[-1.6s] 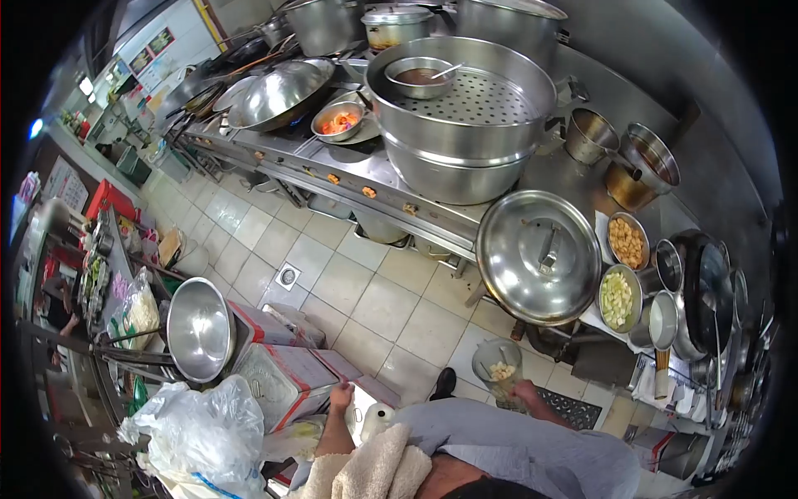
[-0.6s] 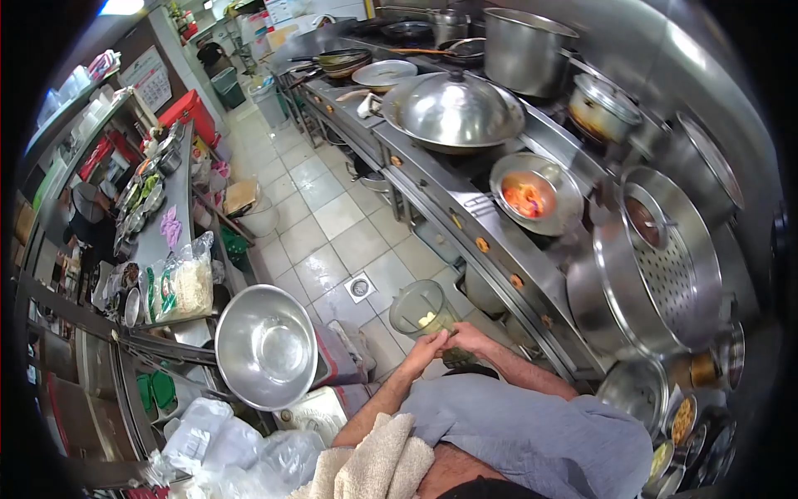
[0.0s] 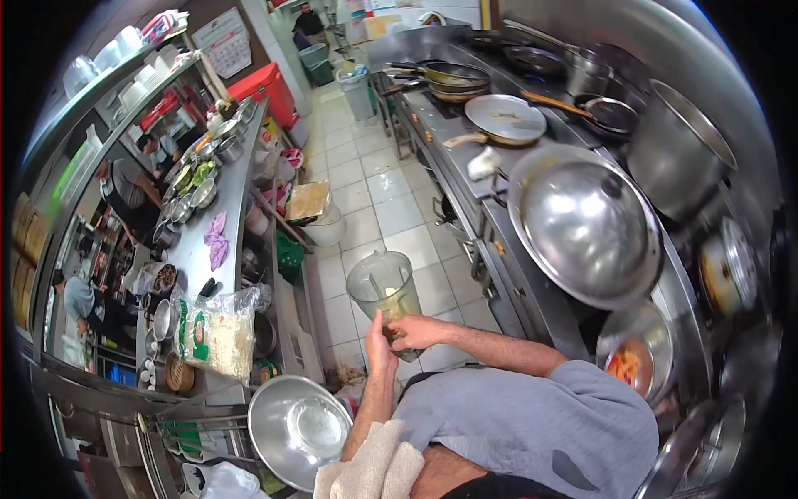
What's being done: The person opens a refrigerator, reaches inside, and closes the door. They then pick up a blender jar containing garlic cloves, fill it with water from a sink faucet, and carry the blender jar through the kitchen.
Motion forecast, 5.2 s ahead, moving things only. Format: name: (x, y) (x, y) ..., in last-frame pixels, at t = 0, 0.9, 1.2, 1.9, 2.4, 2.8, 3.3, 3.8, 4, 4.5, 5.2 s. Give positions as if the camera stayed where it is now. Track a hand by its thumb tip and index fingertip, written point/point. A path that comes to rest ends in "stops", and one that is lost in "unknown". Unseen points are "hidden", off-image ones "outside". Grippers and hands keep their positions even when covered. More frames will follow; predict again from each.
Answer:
clear blender jar with garlic cloves: (387, 297) (326, 142) (313, 112) (320, 62) (334, 37) (348, 25) (378, 22) (398, 32) (402, 34) (409, 38) (412, 39)
left hand: (380, 314)/(387, 316) (319, 147)/(316, 149) (308, 115)/(306, 117) (315, 64)/(314, 66) (327, 39)/(324, 41) (340, 27)/(338, 28) (372, 22)/(373, 23) (394, 32)/(394, 34) (398, 33)/(399, 36) (407, 36)/(408, 38) (410, 38)/(412, 40)
right hand: (396, 348)/(390, 334) (370, 163)/(372, 166) (349, 120)/(350, 123) (350, 84)/(353, 86) (354, 42)/(357, 42) (379, 33)/(382, 33) (433, 33)/(436, 35) (446, 33)/(449, 40) (446, 36)/(451, 41) (444, 37)/(452, 35) (418, 37)/(423, 36)

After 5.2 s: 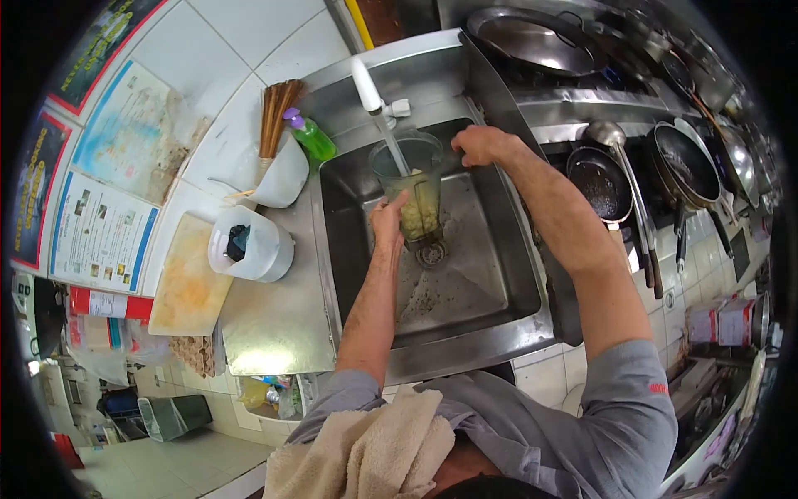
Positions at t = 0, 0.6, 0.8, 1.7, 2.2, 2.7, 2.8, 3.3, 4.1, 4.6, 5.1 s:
clear blender jar with garlic cloves: (413, 187) (415, 194) (420, 193) (424, 194) (425, 198) (415, 200) (412, 203) (400, 236) (344, 314) (332, 315) (355, 309)
left hand: (405, 193)/(398, 193) (408, 199)/(400, 203) (412, 198)/(405, 201) (416, 204)/(407, 206) (416, 214)/(410, 208) (405, 223)/(399, 217) (403, 226)/(397, 217) (388, 276)/(383, 277) (363, 372)/(348, 357) (357, 362)/(354, 364) (376, 367)/(368, 358)
right hand: (461, 160)/(452, 144) (458, 148)/(450, 130) (458, 147)/(450, 129) (453, 142)/(446, 125) (453, 140)/(445, 124) (451, 140)/(442, 124) (450, 140)/(442, 124) (430, 121)/(425, 104) (395, 103)/(401, 99) (395, 99)/(402, 105) (404, 205)/(407, 211)

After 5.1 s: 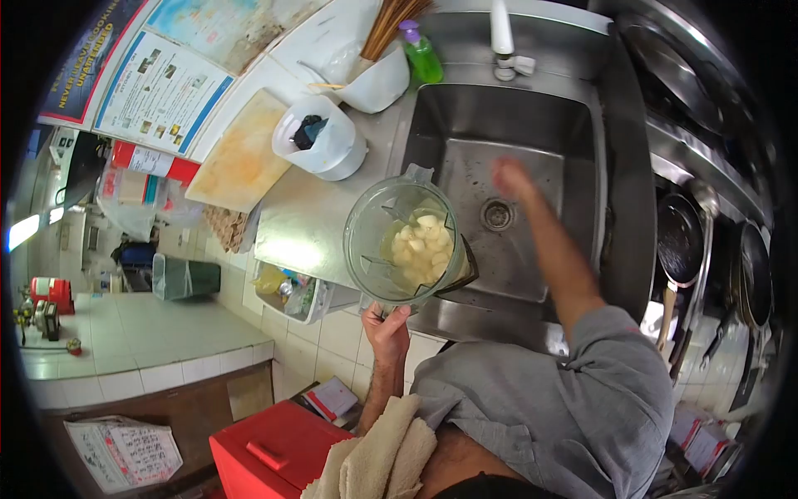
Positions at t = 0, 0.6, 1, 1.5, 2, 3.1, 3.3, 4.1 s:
clear blender jar with garlic cloves: (409, 243) (451, 298) (464, 321) (493, 233) (508, 149) (505, 142) (500, 158) (492, 355)
white faucet handle: (524, 65) (524, 65) (524, 65) (524, 65) (527, 63) (530, 57) (530, 56) (575, 325)
left hand: (404, 310)/(400, 297) (397, 371)/(392, 364) (391, 389)/(389, 380) (449, 250)/(437, 273) (482, 161)/(472, 183) (486, 154)/(476, 171) (475, 184)/(467, 195) (395, 418)/(389, 417)
right hand: (494, 159)/(493, 166) (493, 282)/(482, 282) (508, 300)/(497, 303) (534, 167)/(526, 171) (526, 54)/(527, 66) (518, 68)/(527, 58) (518, 64)/(524, 67) (534, 351)/(514, 339)

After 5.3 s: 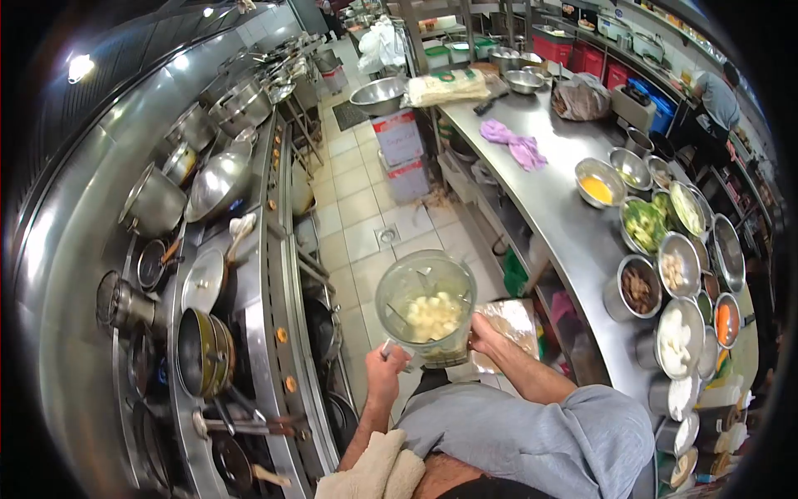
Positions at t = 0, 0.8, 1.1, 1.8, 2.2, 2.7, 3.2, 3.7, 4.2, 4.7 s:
clear blender jar with garlic cloves: (429, 308) (337, 167) (302, 133) (301, 95) (311, 73) (328, 58) (350, 48) (362, 41) (377, 37) (416, 31)
left hand: (396, 345)/(401, 358) (302, 166)/(304, 180) (278, 133)/(283, 142) (284, 93)/(285, 98) (297, 71)/(296, 76) (313, 55)/(312, 59) (335, 42)/(333, 46) (347, 32)/(346, 36) (363, 29)/(362, 32) (403, 24)/(401, 26)
right hand: (459, 315)/(450, 319) (364, 181)/(360, 188) (327, 141)/(325, 149) (317, 102)/(316, 107) (325, 80)/(322, 84) (339, 68)/(337, 70) (359, 56)/(356, 60) (368, 52)/(367, 54) (383, 47)/(383, 48) (422, 38)/(421, 39)

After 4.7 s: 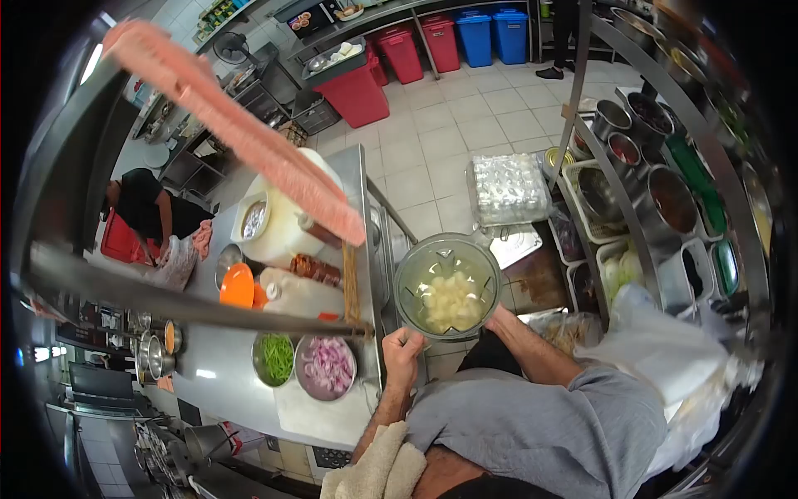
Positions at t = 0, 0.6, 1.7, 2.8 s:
clear blender jar with garlic cloves: (448, 289) (414, 194) (403, 51) (548, 23)
left hand: (417, 333)/(418, 345) (388, 208)/(385, 216) (385, 47)/(384, 54) (527, 6)/(527, 7)
right hand: (469, 280)/(454, 285) (441, 204)/(431, 210) (426, 60)/(423, 67) (556, 43)/(552, 46)

